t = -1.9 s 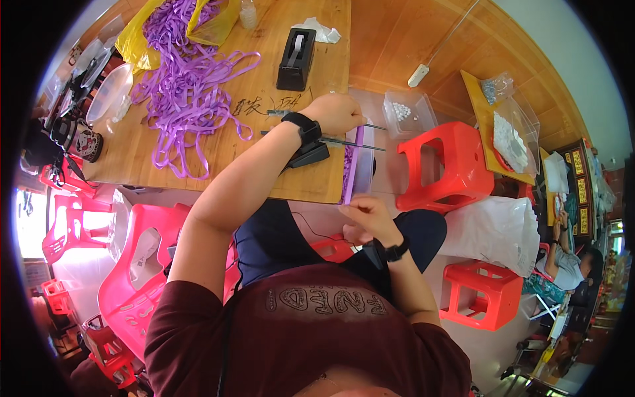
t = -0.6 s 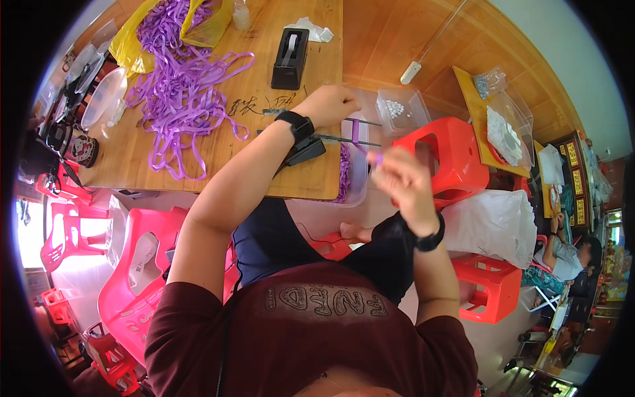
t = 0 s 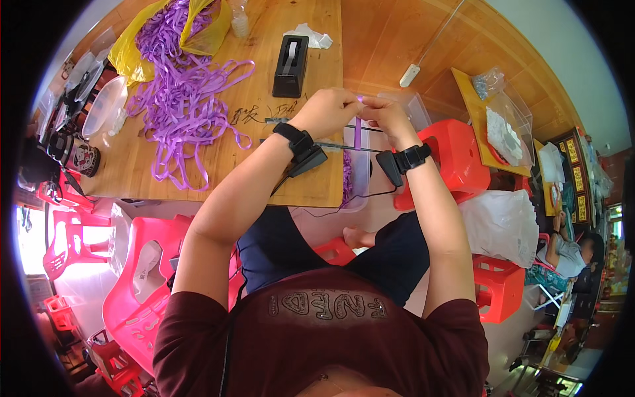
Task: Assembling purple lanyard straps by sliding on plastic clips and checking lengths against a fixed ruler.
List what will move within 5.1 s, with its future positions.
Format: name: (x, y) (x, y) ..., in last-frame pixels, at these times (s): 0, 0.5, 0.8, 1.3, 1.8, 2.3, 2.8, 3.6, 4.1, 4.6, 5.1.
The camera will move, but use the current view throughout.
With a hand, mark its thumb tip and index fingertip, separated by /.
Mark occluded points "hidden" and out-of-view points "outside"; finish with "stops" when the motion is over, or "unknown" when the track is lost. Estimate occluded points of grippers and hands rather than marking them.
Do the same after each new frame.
purple lanyard strap: (358, 127) (360, 138) (357, 139) (359, 138) hidden hidden hidden (360, 138) stops
small piece of clear tape: hidden hidden hidden hidden hidden (291, 48) (294, 99) hidden hidden hidden hidden
left hand: (360, 106)/(355, 109) (358, 124)/(352, 126) (358, 124)/(351, 125) (358, 142)/(345, 157) (360, 151)/(352, 164) (358, 156)/(354, 167) (361, 155)/(358, 165) (359, 157)/(353, 163) stops
right hand: (360, 111)/(356, 102) (362, 141)/(354, 130) (355, 151)/(349, 150) (357, 153)/(352, 160) (321, 74)/(319, 81) (293, 54)/(295, 60) (296, 96)/(301, 101) (361, 139)/(373, 138) (366, 140)/(361, 134) (385, 138)/(383, 140) (364, 142)/(352, 141)

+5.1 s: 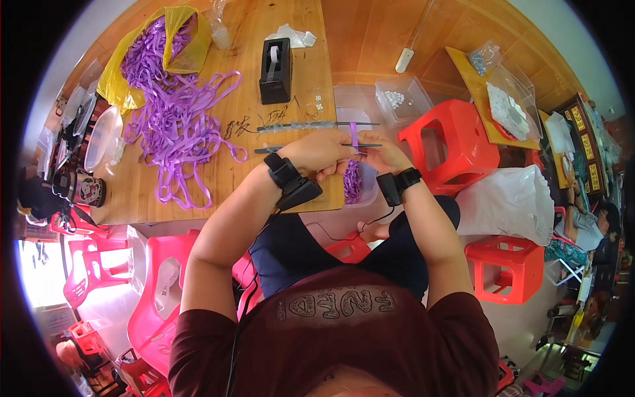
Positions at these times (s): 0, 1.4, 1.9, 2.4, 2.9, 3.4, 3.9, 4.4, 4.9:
purple lanyard strap: (354, 136) (355, 140) (353, 134) (371, 145) hidden hidden hidden hidden hidden
purple lanyard strap: hidden hidden hidden hidden (230, 82) (208, 109) (313, 141) (311, 170) (296, 179)
left hand: (356, 151)/(348, 160) (354, 154)/(348, 158) (353, 152)/(349, 157) (290, 123)/(296, 117) (225, 87)/(227, 78) (224, 70)/(225, 77) (274, 157)/(273, 156) (292, 163)/(289, 156) (256, 140)/(252, 139)
right hand: (361, 136)/(349, 136) (353, 135)/(348, 132) (363, 135)/(358, 135) (375, 128)/(369, 134) (376, 141)/(384, 129) (382, 156)/(384, 135) (354, 141)/(345, 125) (329, 176)/(325, 147) (333, 184)/(325, 184)

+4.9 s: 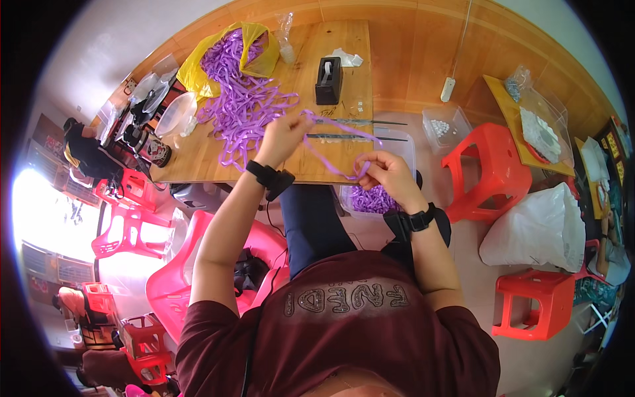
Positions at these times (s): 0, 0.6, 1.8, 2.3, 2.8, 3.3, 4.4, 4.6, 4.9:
purple lanyard strap: (337, 159) (364, 169) (412, 136) (418, 127) (404, 126) (379, 149) (386, 173) stops
left hand: (310, 125)/(308, 126) (250, 79)/(251, 88) (404, 139)/(401, 134) (410, 133)/(405, 131) (389, 131)/(391, 130) (383, 132)/(388, 123) (375, 227)/(371, 227) (375, 218)/(377, 215) (380, 219)/(380, 216)
right hand: (365, 164)/(360, 166) (414, 170)/(409, 169) (414, 125)/(407, 120) (425, 127)/(419, 119) (404, 121)/(395, 115) (375, 153)/(371, 155) (380, 213)/(376, 222) (379, 220)/(377, 228) (373, 234)/(373, 240)

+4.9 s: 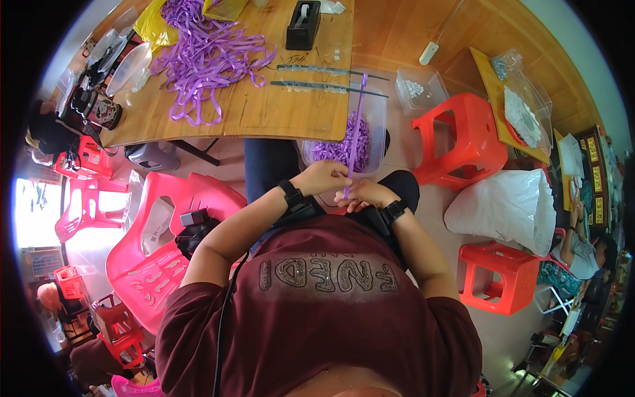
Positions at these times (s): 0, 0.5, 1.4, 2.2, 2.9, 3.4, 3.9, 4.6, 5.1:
purple lanyard strap: (356, 134) (357, 138) (357, 139) (362, 136) (362, 78) (362, 97) (363, 96) (360, 103) (361, 118)
left hand: (348, 180)/(348, 176) (352, 185)/(346, 191) (356, 187)/(350, 194) (349, 210)/(369, 198) (360, 64)/(358, 63) (365, 76)/(361, 75) stops
right hand: (341, 195)/(340, 201) (362, 130)/(352, 133) (360, 88)/(354, 92) (368, 125)/(363, 116) (368, 64)/(363, 64) (356, 109)/(357, 121) (353, 111)/(356, 112) (349, 124)/(351, 130) (354, 162)/(344, 159)

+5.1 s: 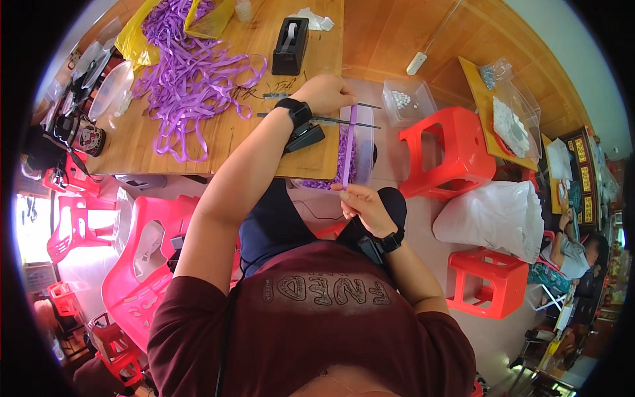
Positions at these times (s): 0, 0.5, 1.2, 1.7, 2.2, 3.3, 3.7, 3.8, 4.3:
purple lanyard strap: (350, 147) (353, 117) (355, 104) (351, 116) (355, 114) stops
small piece of clear tape: hidden hidden hidden hidden hidden (296, 34) (291, 68) (297, 81) hidden
left hand: (354, 102)/(350, 100) (355, 95)/(349, 96) (355, 81)/(351, 86) (354, 101)/(350, 102) (355, 99)/(346, 101) (354, 129)/(349, 141) (356, 128)/(349, 142) (357, 129)/(348, 143) (355, 128)/(342, 141)
right hand: (344, 194)/(333, 189) (369, 146)/(358, 134) (355, 86)/(350, 82) (360, 111)/(354, 102) (352, 127)/(343, 132) (293, 41)/(297, 43) (289, 56)/(293, 62) (291, 67)/(295, 73) (357, 103)/(364, 109)

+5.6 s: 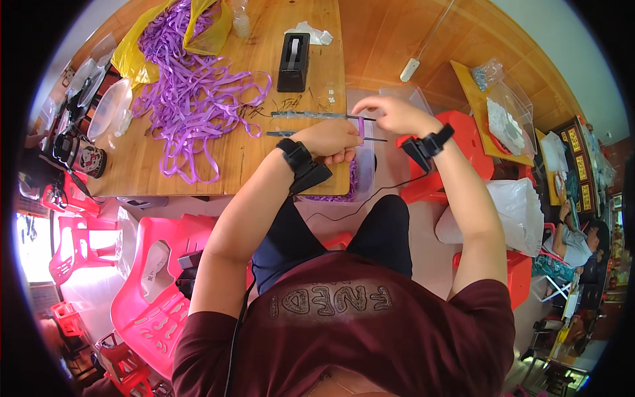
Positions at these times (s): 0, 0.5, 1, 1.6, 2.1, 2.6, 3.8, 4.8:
purple lanyard strap: hidden hidden hidden hidden hidden hidden (280, 32) (401, 166)
left hand: (357, 143)/(350, 153) (355, 141)/(350, 151) (355, 141)/(349, 151) (357, 141)/(353, 151) (356, 141)/(353, 149) (359, 140)/(352, 151) (240, 18)/(247, 49) (356, 154)/(350, 165)
right hand: (379, 126)/(360, 121) (372, 128)/(360, 132) (357, 129)/(344, 132) (373, 120)/(360, 130) (361, 121)/(363, 128) (358, 129)/(351, 135) (393, 131)/(401, 118) (423, 172)/(424, 162)

